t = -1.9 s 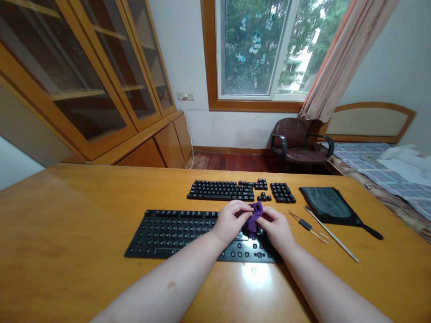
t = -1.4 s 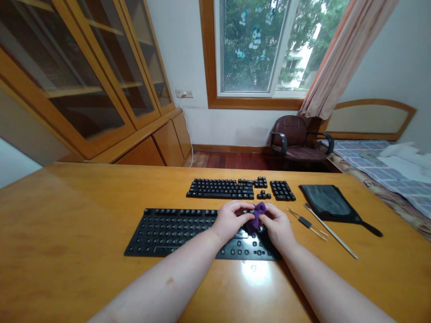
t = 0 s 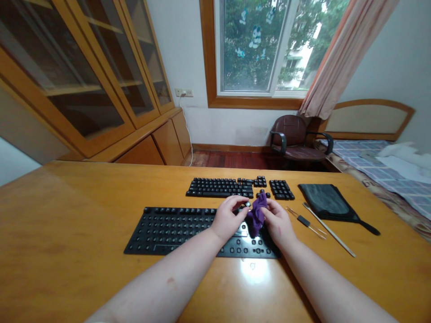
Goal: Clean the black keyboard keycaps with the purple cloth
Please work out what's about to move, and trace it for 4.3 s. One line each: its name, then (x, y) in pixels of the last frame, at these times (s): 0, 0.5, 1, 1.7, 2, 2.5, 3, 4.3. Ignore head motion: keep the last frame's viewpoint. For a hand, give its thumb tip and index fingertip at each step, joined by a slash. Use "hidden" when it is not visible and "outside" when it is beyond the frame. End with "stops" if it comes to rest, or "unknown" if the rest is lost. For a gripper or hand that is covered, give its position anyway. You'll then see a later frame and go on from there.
black keycap: (248, 205) (249, 205) (250, 208) (241, 198) (234, 201) (230, 207) hidden hidden
left hand: (248, 208)/(249, 201) (248, 209)/(250, 201) (247, 210)/(252, 203) (242, 200)/(244, 193) (234, 205)/(240, 196) (230, 214)/(237, 207) (230, 211)/(235, 204) (231, 211)/(235, 210)

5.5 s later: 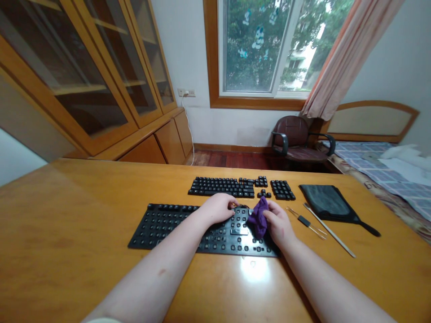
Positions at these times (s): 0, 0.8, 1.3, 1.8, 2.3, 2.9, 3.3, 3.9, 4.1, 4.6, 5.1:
black keycap: hidden hidden hidden (245, 203) (257, 207) stops
left hand: (234, 212)/(239, 206) (256, 174)/(255, 173) (260, 174)/(261, 173) (247, 204)/(248, 199) (253, 210)/(254, 207) (250, 206)/(254, 203) (253, 210)/(254, 204) (254, 209)/(253, 209) (254, 209)/(252, 207) (253, 208)/(257, 202) (254, 211)/(253, 205)

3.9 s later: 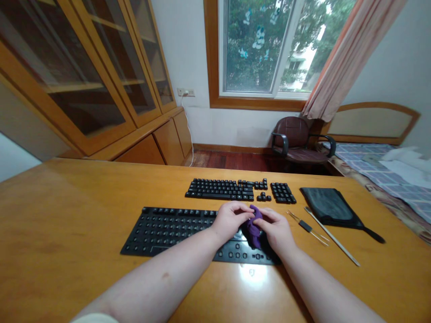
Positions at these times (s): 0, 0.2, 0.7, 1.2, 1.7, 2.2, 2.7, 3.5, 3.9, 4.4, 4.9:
black keycap: (254, 212) (254, 212) (254, 212) (255, 212) (253, 208) (252, 205) (255, 210) (251, 207) (249, 205) (226, 180) (232, 185)
left hand: (254, 214)/(253, 214) (254, 214)/(251, 212) (253, 213)/(257, 207) (254, 216)/(253, 209) (253, 216)/(252, 213) (250, 209)/(254, 201) (253, 213)/(254, 207) (256, 218)/(255, 211) (247, 207)/(251, 203) (227, 184)/(230, 177) (231, 190)/(235, 182)
right hand: (253, 219)/(252, 210) (256, 217)/(254, 214) (257, 215)/(253, 215) (258, 215)/(254, 210) (256, 217)/(253, 213) (258, 212)/(253, 208) stops

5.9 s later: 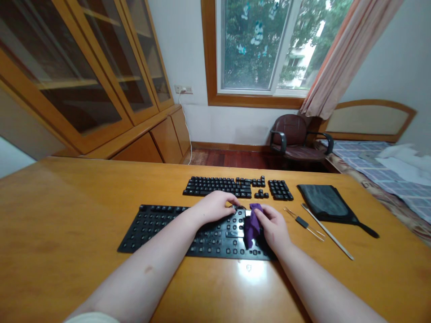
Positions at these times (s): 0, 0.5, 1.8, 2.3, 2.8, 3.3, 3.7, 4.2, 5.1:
left hand: (236, 211)/(241, 206) (236, 214)/(240, 210) (237, 215)/(241, 216) (236, 215)/(241, 214) (236, 213)/(241, 212) (236, 213)/(242, 210) (238, 213)/(242, 210) (240, 208)/(238, 210) (259, 175)/(266, 174)

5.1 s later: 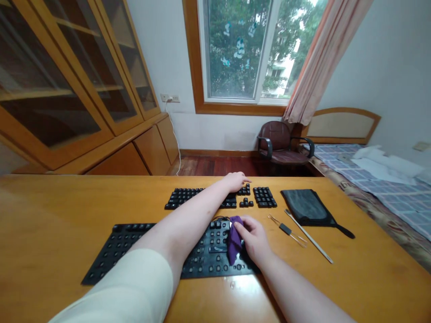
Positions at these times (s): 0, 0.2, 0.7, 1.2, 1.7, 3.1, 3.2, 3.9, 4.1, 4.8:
black keycap: hidden hidden (240, 175) (230, 221) stops
left hand: (244, 183)/(251, 182) (248, 184)/(253, 184) (241, 178)/(243, 175) (227, 226)/(227, 218) (228, 224)/(228, 218) (230, 227)/(230, 221) (229, 225)/(231, 218) (230, 226)/(233, 218) (229, 224)/(233, 217) (229, 224)/(230, 215)

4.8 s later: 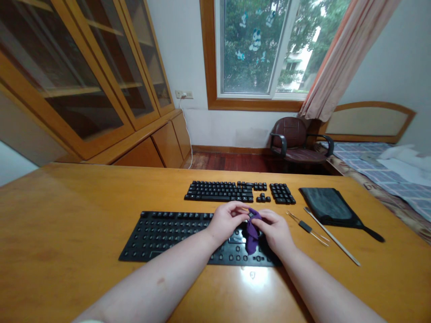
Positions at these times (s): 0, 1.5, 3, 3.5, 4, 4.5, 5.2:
black keycap: (250, 215) (245, 207) (249, 215) (243, 209) (241, 207) (242, 216) hidden
left hand: (249, 217)/(249, 208) (246, 212)/(246, 201) (249, 219)/(253, 206) (246, 212)/(245, 207) (245, 210)/(244, 207) (247, 221)/(246, 215) (246, 216)/(245, 216)
right hand: (252, 219)/(251, 218) (255, 215)/(252, 212) (259, 212)/(254, 210) (264, 210)/(258, 211) stops

